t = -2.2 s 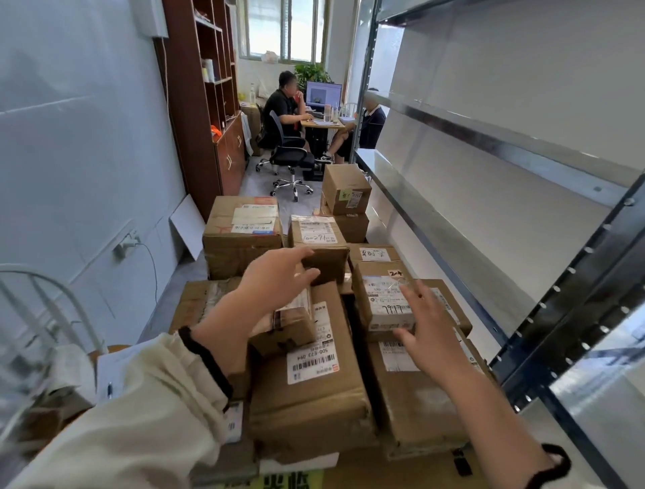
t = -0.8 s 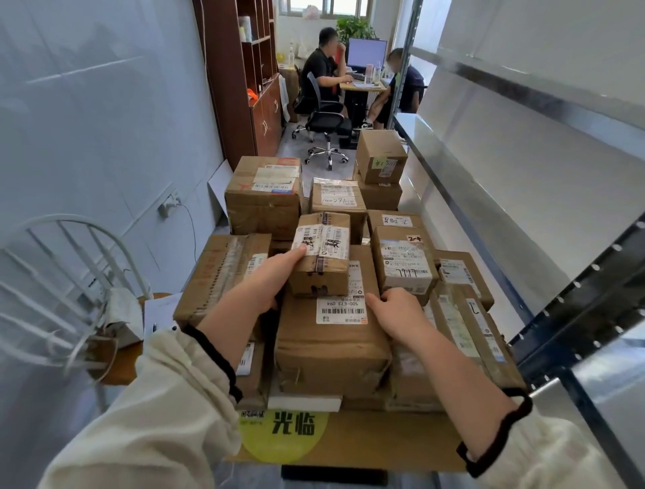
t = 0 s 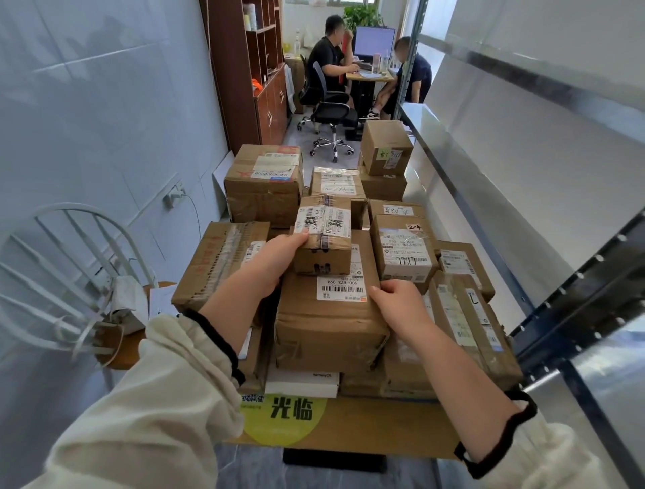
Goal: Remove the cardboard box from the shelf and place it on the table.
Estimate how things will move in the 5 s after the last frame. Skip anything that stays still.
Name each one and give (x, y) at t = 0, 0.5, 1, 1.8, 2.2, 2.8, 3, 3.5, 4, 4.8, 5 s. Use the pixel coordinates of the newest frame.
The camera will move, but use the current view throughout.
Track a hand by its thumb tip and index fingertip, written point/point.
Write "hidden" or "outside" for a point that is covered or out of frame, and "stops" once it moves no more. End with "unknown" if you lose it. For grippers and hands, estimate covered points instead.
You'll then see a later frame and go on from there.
small taped cardboard box with black scribbles: (324, 234) (324, 237) (326, 239) (330, 237) (331, 238) (325, 235) (338, 235) (334, 238) (341, 240) (355, 239) (355, 239)
large cardboard box with barcode label: (331, 305) (325, 309) (328, 312) (329, 310) (330, 311) (326, 306) (332, 308) (335, 309) (342, 311) (356, 311) (355, 310)
left hand: (308, 227)/(307, 240) (309, 231)/(306, 244) (309, 235)/(306, 248) (305, 235)/(299, 248) (300, 237)/(290, 245) (300, 233)/(293, 245) (307, 234)/(298, 243) (312, 240)/(307, 247) (322, 240)/(312, 247) (316, 261)/(306, 255) (323, 279)/(307, 260)
right hand: (371, 285)/(365, 298) (366, 290)/(364, 300) (364, 293)/(361, 290) (360, 295)/(359, 286) (358, 298)/(361, 288) (348, 298)/(360, 280) (353, 305)/(363, 288) (359, 310)/(366, 287) (371, 310)/(375, 292) (386, 309)/(387, 291) (386, 309)/(388, 291)

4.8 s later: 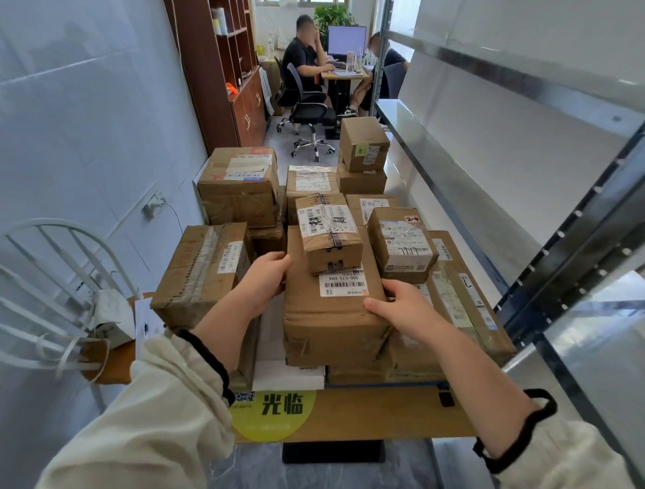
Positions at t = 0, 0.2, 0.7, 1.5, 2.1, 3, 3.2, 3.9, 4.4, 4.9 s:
small taped cardboard box with black scribbles: (329, 232) (328, 232) (325, 232) (344, 226) (350, 226) (344, 225) stops
flat cardboard box marked 47: (243, 363) (243, 363) (243, 363) (243, 363) (243, 363) (243, 363) (243, 363) (243, 363) (243, 363) (230, 355)
left hand: (293, 257)/(284, 252) (301, 273)/(285, 257) (293, 236)/(290, 235) (327, 222)/(320, 227) (330, 221)/(317, 227) (323, 224)/(313, 229) (322, 225)/(313, 230) (301, 244)/(289, 243) (245, 227)/(253, 219) (187, 244)/(206, 274)
right hand: (362, 297)/(363, 280) (362, 297)/(364, 280) (370, 283)/(382, 264) (404, 244)/(415, 230) (405, 248)/(417, 231) (411, 251)/(422, 231) (401, 246)/(409, 223) (304, 300)/(301, 272) (270, 300)/(265, 276) (274, 288)/(266, 269)

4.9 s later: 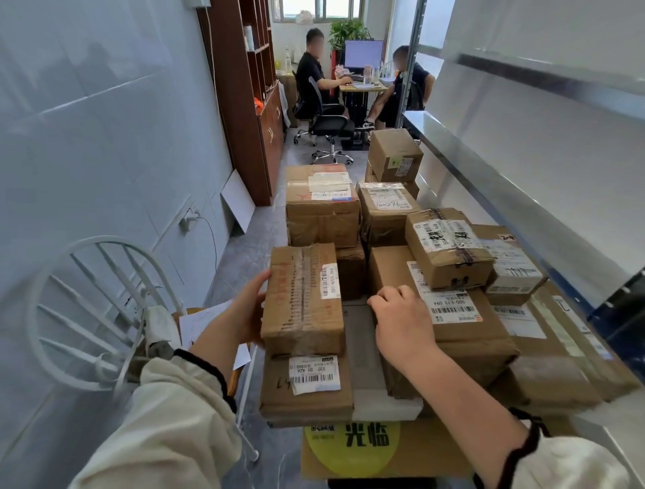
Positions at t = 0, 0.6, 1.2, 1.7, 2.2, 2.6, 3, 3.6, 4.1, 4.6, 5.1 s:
long cardboard box with clear tape and red print: (303, 297) (341, 297) (340, 297) (340, 297) (340, 297) (340, 297) (340, 297) (335, 297) (341, 300) (331, 294) (331, 294)
flat cardboard box marked 47: (306, 381) (347, 380) stops
left hand: (279, 267)/(292, 298) (310, 266)/(319, 294) (301, 267)/(310, 290) (301, 212)/(279, 194) (306, 213)/(298, 187) (305, 212)/(294, 190) (308, 267)/(307, 264) (320, 289)/(326, 277) (321, 279)/(315, 268) (447, 238)/(408, 228) (449, 243)/(432, 238)
right hand: (380, 315)/(366, 295) (391, 300)/(375, 279) (388, 295)/(373, 274) (368, 285)/(361, 266) (363, 290)/(360, 270) (361, 293)/(360, 271) (355, 297)/(360, 273) (349, 301)/(350, 280) (394, 321)/(384, 298) (563, 269)/(555, 253) (522, 270)/(520, 250)

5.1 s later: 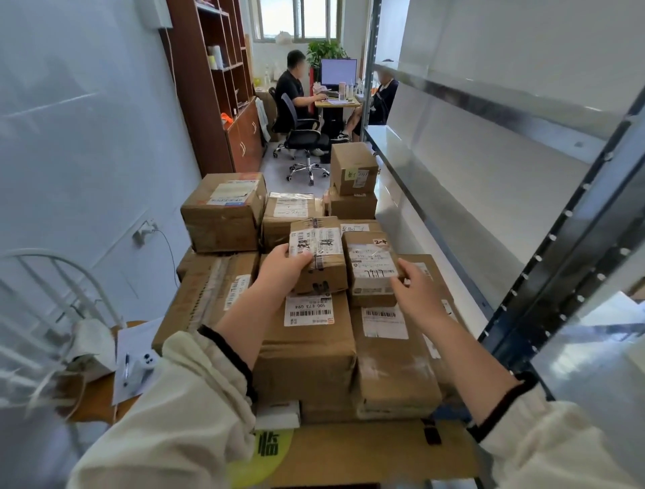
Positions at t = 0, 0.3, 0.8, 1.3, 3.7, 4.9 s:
left hand: (310, 249)/(304, 245) (309, 248)/(299, 243) (424, 344)/(430, 311) (410, 399)/(420, 353) unknown
right hand: (389, 274)/(393, 255) (390, 277)/(394, 256) (420, 309)/(409, 320) (447, 334)/(452, 319) unknown

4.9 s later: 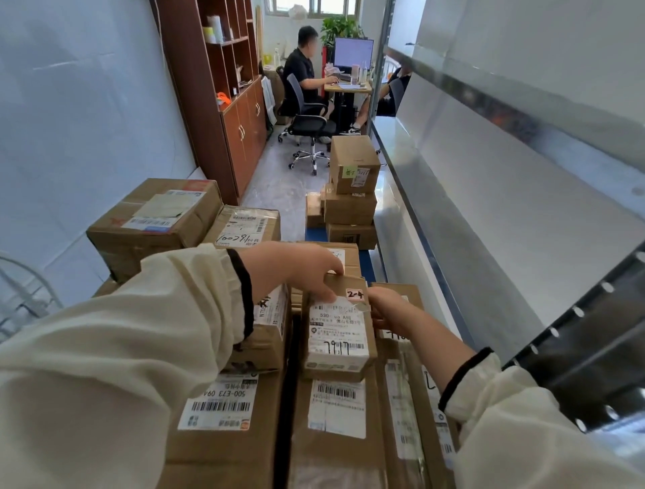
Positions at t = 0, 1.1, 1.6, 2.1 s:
small cardboard box marked 7919: (339, 330) (326, 327) (324, 346) (302, 360)
left hand: (336, 296)/(345, 272) (320, 296)/(344, 265) (329, 323)/(336, 303) (303, 327)/(318, 303)
right hand: (350, 294)/(352, 299) (412, 380)/(412, 390) (421, 374)/(424, 392) (403, 405)/(410, 409)

